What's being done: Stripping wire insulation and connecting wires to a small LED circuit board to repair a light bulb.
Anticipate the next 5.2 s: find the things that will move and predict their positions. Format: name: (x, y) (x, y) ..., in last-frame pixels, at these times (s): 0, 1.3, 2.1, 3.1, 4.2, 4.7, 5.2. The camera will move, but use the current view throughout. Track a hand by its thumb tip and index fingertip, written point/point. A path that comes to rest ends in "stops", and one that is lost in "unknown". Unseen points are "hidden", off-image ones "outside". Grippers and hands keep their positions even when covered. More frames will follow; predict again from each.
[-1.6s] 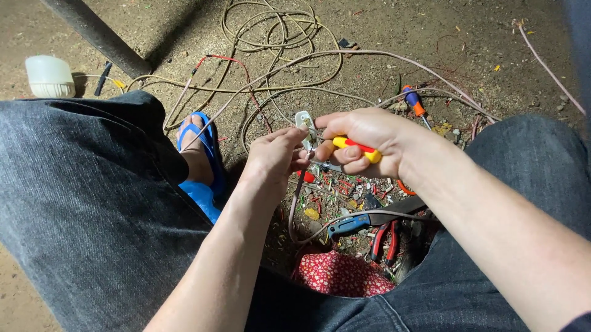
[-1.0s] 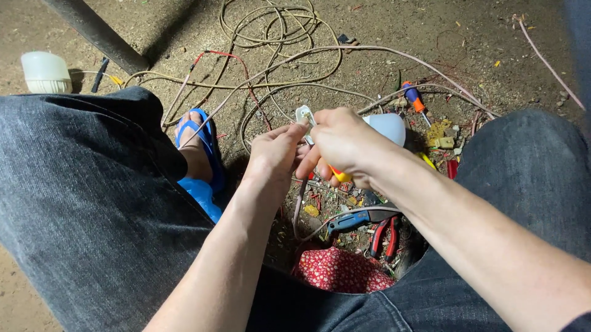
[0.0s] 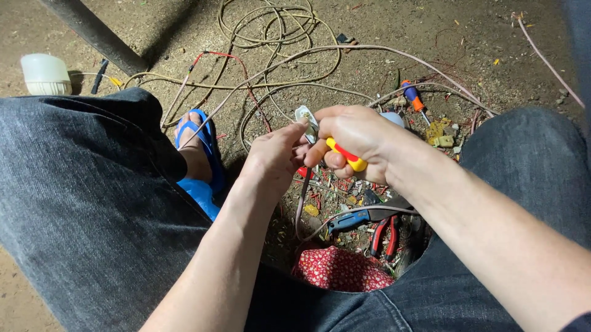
yellow and red screwdriver: (340, 150) (345, 143) (342, 154) (340, 151) (354, 136) (365, 163) (349, 183)
long pale pink electrical cable: (304, 189) (304, 185) (307, 187) (309, 189) (313, 185) (310, 181) (317, 181)
left hand: (302, 120)/(303, 130) (304, 121)/(304, 129) (310, 119)/(307, 124) (306, 122)/(303, 120) (306, 129)/(306, 131) (299, 118)/(299, 123) (292, 108)/(295, 117)
right hand: (328, 131)/(326, 114) (328, 130)/(325, 115) (327, 133)/(320, 116) (324, 132)/(315, 116) (332, 126)/(322, 119) (335, 139)/(334, 128) (311, 147)/(321, 150)

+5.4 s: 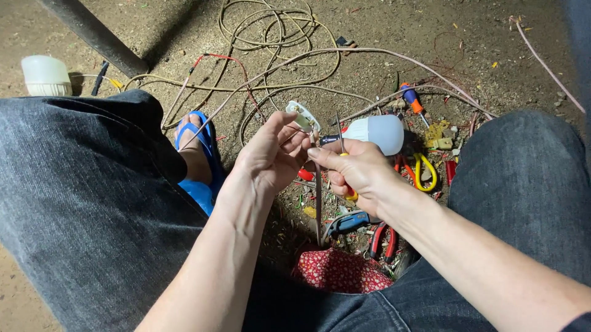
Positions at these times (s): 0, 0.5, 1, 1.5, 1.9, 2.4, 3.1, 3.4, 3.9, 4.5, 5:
small white inline switch: (303, 117) (301, 119) (303, 122) (305, 122) (305, 120) (304, 121) (305, 121) (308, 121) (308, 122) (316, 126) (318, 129)
yellow and red screwdriver: (347, 175) (349, 163) (348, 157) (347, 154) (348, 153) (346, 154) (345, 155) (346, 157) (356, 164) (361, 146) (361, 148)
long pale pink electrical cable: (319, 184) (328, 184) (337, 184) (338, 186) (334, 185) (332, 185) (331, 186) (331, 187) (320, 185) (322, 189) (325, 190)
left hand: (291, 110)/(293, 121) (289, 116)/(294, 126) (291, 115)/(295, 128) (294, 119)/(295, 128) (294, 117)/(296, 126) (291, 116)/(295, 125) (292, 119)/(298, 126) (294, 120)/(297, 121) (298, 119)/(301, 120) (309, 121)/(311, 119) (315, 125)/(317, 124)
right hand: (312, 149)/(322, 153) (313, 143)/(321, 149) (318, 146)/(318, 150) (319, 151)/(318, 150) (319, 150)/(318, 151) (319, 150)/(321, 150) (317, 151)/(318, 153) (317, 151)/(320, 156) (340, 131)/(333, 137) (337, 129)/(323, 114) (338, 131)/(328, 115)

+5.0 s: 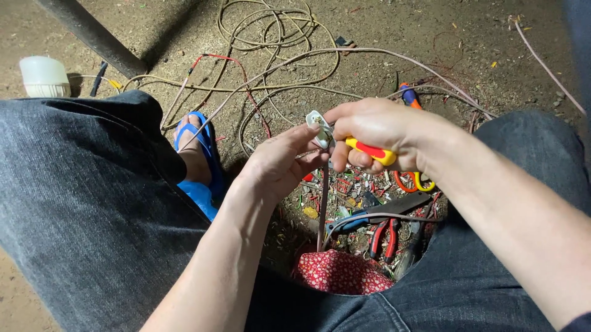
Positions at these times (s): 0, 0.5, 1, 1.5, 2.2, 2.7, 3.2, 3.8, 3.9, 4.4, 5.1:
small white inline switch: (319, 128) (317, 128) (323, 129) (323, 130) (325, 121) (323, 127) (321, 120) (324, 120) (327, 118) (334, 106) (325, 105)
yellow and red screwdriver: (362, 148) (357, 154) (367, 142) (367, 143) (360, 142) (346, 159) (343, 164) (361, 155) (364, 152) (376, 150) (355, 157)
long pale pink electrical cable: (325, 190) (324, 191) (319, 192) (319, 192) (305, 185) (295, 208) (287, 219) (289, 227) (291, 226) (298, 200) (295, 195)
left hand: (316, 124)/(317, 123) (314, 124)/(311, 128) (335, 149)/(327, 124) (333, 150)/(325, 131) (322, 138)/(308, 130) (313, 142)/(310, 139) (320, 128)/(300, 122) (330, 129)/(316, 116) (330, 129)/(317, 115) (332, 110)/(322, 108) (321, 107)/(315, 107)
right hand: (339, 130)/(329, 114) (338, 134)/(328, 118) (345, 126)/(333, 114) (346, 130)/(333, 118) (344, 121)/(336, 114) (335, 136)/(340, 123) (336, 136)/(340, 121) (342, 132)/(326, 133) (345, 130)/(331, 130) (350, 130)/(336, 124) (336, 88)/(339, 104)

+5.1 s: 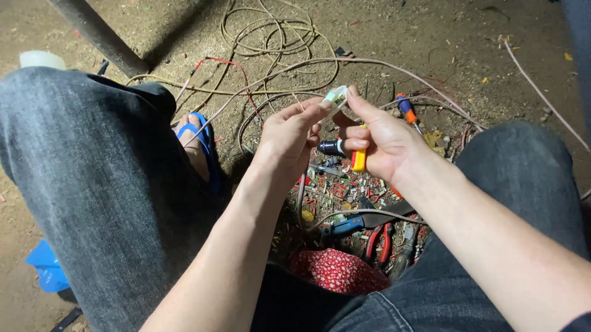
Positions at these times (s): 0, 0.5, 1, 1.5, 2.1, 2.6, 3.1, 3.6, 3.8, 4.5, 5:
small white inline switch: (334, 101) (336, 105) (343, 109) (342, 112) (342, 116) (333, 116) (316, 113) (299, 112) (301, 111) (308, 115) (309, 116)
yellow and red screwdriver: (360, 150) (361, 149) (366, 152) (366, 154) (369, 154) (367, 149) (361, 163) (344, 187) (348, 187) (348, 177) (344, 178)
long pale pink electrical cable: (302, 184) (304, 180) (305, 177) (303, 178) (304, 184) (311, 185) (312, 180) (318, 184) (326, 182) (331, 186) (323, 182)
left hand: (332, 102)/(324, 103) (323, 121)/(318, 99) (332, 126)/(321, 129) (330, 129)/(323, 134) (330, 129)/(322, 130) (329, 111)/(324, 118) (321, 95)/(318, 112) (292, 98)/(297, 116) (291, 101)/(296, 113) (294, 107)/(299, 120) (296, 107)/(300, 122)
right hand: (347, 85)/(347, 101) (357, 89)/(352, 103) (359, 89)/(359, 106) (356, 92)/(361, 113) (356, 95)/(362, 113) (345, 96)/(351, 108) (332, 119)/(337, 108) (318, 143)/(325, 151) (319, 138)/(328, 144) (321, 131)/(312, 140) (318, 139)/(318, 145)

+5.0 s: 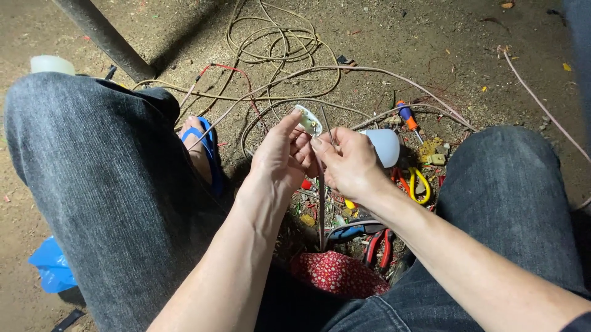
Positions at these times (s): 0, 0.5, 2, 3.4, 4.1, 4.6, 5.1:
small white inline switch: (308, 121) (309, 120) (319, 122) (319, 130) stops
yellow and red screwdriver: (342, 181) (346, 181) (360, 149) (357, 157) (369, 152) (370, 151) (363, 154)
left hand: (296, 112)/(299, 126) (300, 114)/(303, 124) (311, 116)/(314, 125) (313, 123)/(312, 134) (315, 120)/(313, 132) stops
right hand: (317, 143)/(316, 149) (325, 142)/(327, 153) (338, 128)/(330, 111) (337, 138)/(330, 121) (341, 134)/(332, 122) stops

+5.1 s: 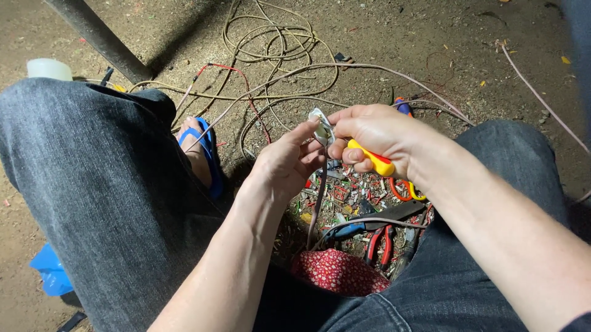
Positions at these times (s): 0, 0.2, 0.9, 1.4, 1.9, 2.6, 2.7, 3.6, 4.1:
yellow and red screwdriver: (363, 152) (362, 154) (365, 190) (357, 203) (360, 202) (362, 198) (363, 197) (369, 158) (367, 152)
long pale pink electrical cable: (322, 189) (322, 191) (321, 190) (324, 192) (331, 192) (337, 191) (337, 191) (329, 190) (331, 188)
left hand: (315, 118)/(312, 128) (317, 118)/(313, 127) (309, 116)/(307, 127) (309, 111)/(309, 128) (306, 117)/(307, 133) (305, 113)/(309, 128) (303, 116)/(304, 132) (306, 117)/(307, 128) (312, 118)/(311, 128)
right hand: (338, 132)/(330, 121) (338, 135)/(331, 123) (336, 155)/(338, 155) (322, 164)/(324, 168) (321, 156)/(323, 166) (326, 155)/(326, 166) (326, 155)/(330, 163) (336, 128)/(332, 117) (330, 130)/(331, 115)

